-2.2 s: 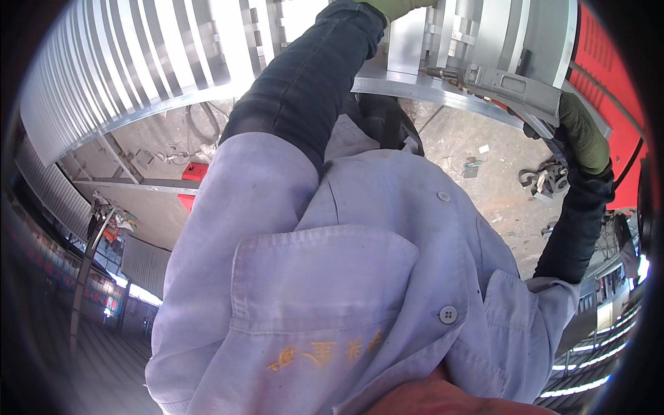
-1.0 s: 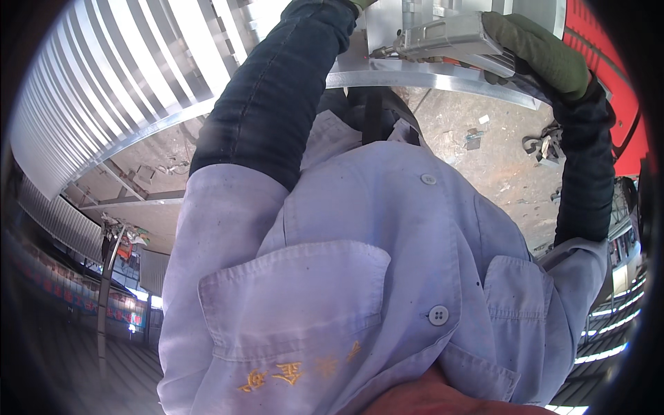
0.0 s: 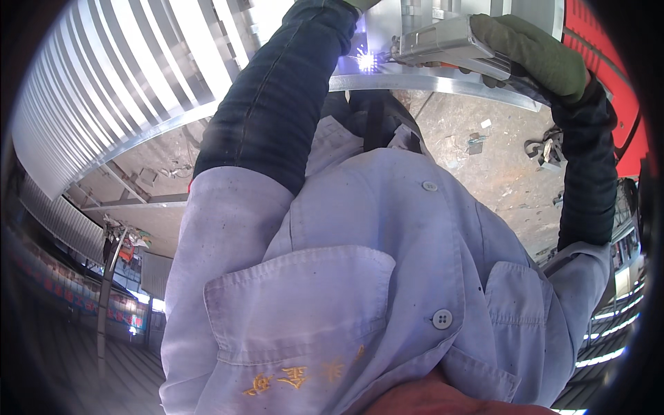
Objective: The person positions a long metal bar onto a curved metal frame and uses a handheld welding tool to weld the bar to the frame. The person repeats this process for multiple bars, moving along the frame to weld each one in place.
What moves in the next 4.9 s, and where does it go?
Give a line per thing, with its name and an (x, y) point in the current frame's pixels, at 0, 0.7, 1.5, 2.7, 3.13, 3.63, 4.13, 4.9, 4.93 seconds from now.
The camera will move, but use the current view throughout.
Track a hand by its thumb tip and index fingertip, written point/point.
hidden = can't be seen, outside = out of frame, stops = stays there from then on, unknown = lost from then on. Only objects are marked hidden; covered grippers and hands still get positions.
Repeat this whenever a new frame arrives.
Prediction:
gray handheld laser welding gun: (448, 41) (445, 43) (462, 45) (481, 49) (487, 53) (528, 83) (524, 70) (531, 78) (531, 77)
right hand: (495, 41)/(466, 29) (502, 65)/(472, 29) (489, 45)/(475, 54) (510, 44)/(483, 50) (530, 63)/(510, 47) (575, 105)/(557, 78) (574, 91)/(553, 74) (567, 78)/(554, 83) (565, 76)/(553, 83)

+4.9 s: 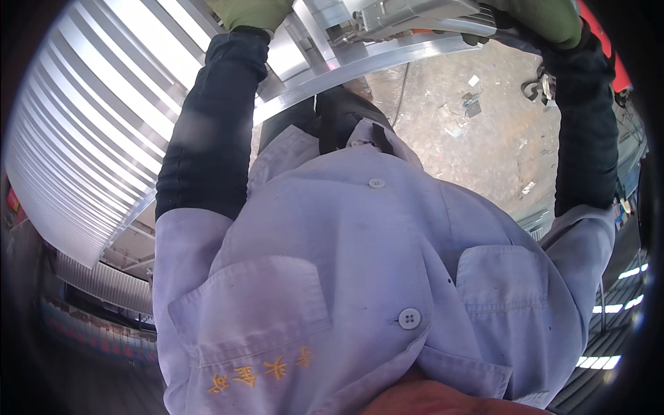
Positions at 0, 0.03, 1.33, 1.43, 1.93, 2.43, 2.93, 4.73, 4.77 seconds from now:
gray handheld laser welding gun: (420, 13) (419, 14) (373, 15) (369, 15) (366, 17) (389, 12) (482, 18) (521, 50) (525, 58)
right hand: outside/(458, 3) outside/(456, 3) outside/(410, 1) outside/(405, 6) outside/(399, 9) outside/(435, 10) (567, 41)/(522, 14) (558, 173)/(498, 40) (563, 189)/(498, 39)

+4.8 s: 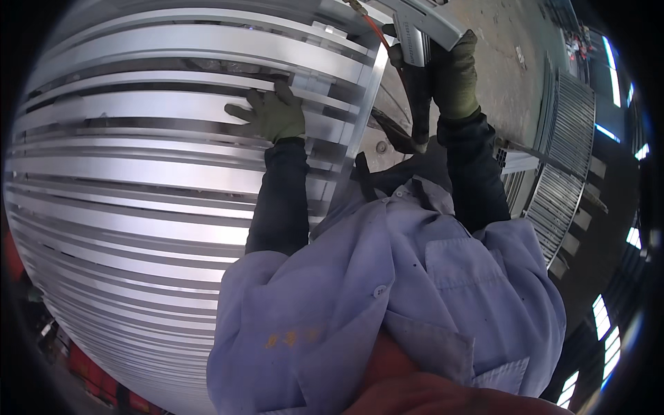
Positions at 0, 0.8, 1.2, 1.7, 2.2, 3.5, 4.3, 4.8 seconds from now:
gray handheld laser welding gun: (418, 20) (390, 11) outside outside outside (368, 18) (359, 30) (357, 34)
left hand: (282, 84)/(271, 91) (282, 86)/(272, 88) (277, 82)/(240, 88) (301, 42)/(251, 69) (306, 42)/(254, 64) (304, 34)/(253, 60) (304, 36)/(265, 69) (299, 30)/(241, 58)
right hand: (480, 42)/(403, 21) (452, 14)/(416, 12) outside outside outside outside (379, 1)/(351, 8) (376, 1)/(349, 11)

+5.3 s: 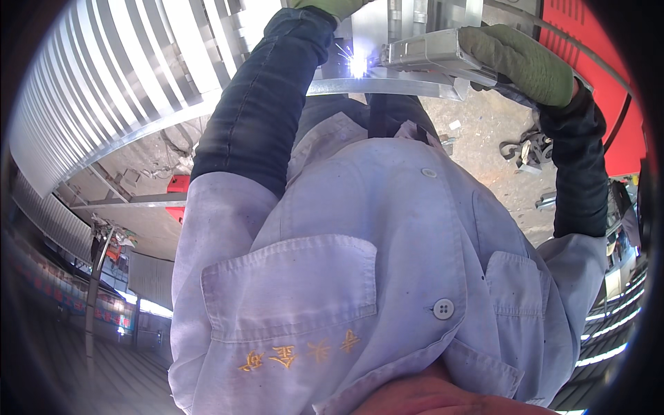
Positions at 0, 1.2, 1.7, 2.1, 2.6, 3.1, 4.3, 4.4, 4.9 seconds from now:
gray handheld laser welding gun: (433, 53) (456, 53) (461, 57) (469, 59) (496, 70) (509, 76) (503, 69) (498, 69) (482, 68)
right hand: (490, 75)/(463, 37) (496, 68)/(470, 51) (500, 62)/(476, 51) (504, 62)/(495, 63) (543, 88)/(533, 60) (544, 83)/(541, 91) (532, 72)/(529, 88) (530, 72)/(527, 85) (523, 85)/(514, 51)

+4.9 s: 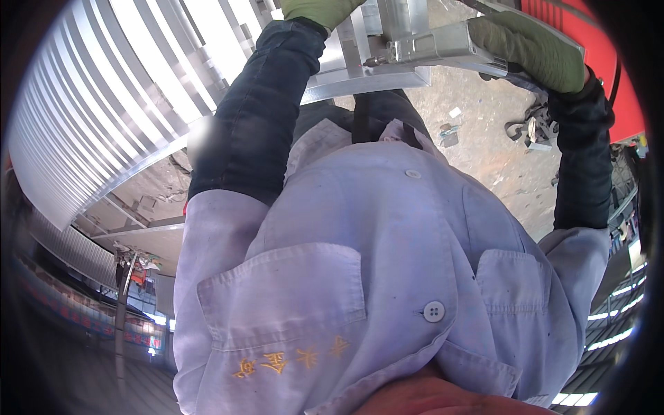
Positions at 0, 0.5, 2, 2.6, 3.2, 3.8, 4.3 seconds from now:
gray handheld laser welding gun: (441, 46) (434, 46) (433, 40) (439, 43) (484, 72) (312, 50) (581, 98)
left hand: outside outside outside outside outside (169, 159)/(174, 150) (252, 137)/(253, 137)
right hand: (491, 54)/(471, 18) (497, 61)/(462, 29) (501, 51)/(456, 23) (508, 56)/(471, 21) (553, 88)/(517, 75) (386, 52)/(330, 55) (551, 119)/(586, 135)

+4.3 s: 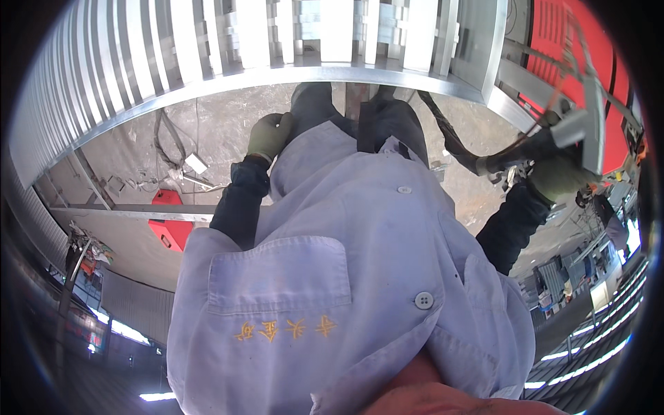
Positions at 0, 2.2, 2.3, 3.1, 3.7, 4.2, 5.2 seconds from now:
gray handheld laser welding gun: (586, 122) (356, 86) (353, 86) (177, 167) (122, 218) (90, 221) hidden
left hand: (289, 114)/(283, 118) (348, 115)/(342, 118) (346, 116)/(340, 120) (220, 159)/(226, 160) (164, 202)/(172, 204) (151, 221)/(155, 219) (346, 191)/(325, 138)
right hand: (569, 134)/(587, 146) (385, 92)/(389, 82) (386, 92)/(390, 83) (310, 128)/(304, 110) (268, 68)/(294, 39) (246, 86)/(269, 51) unknown

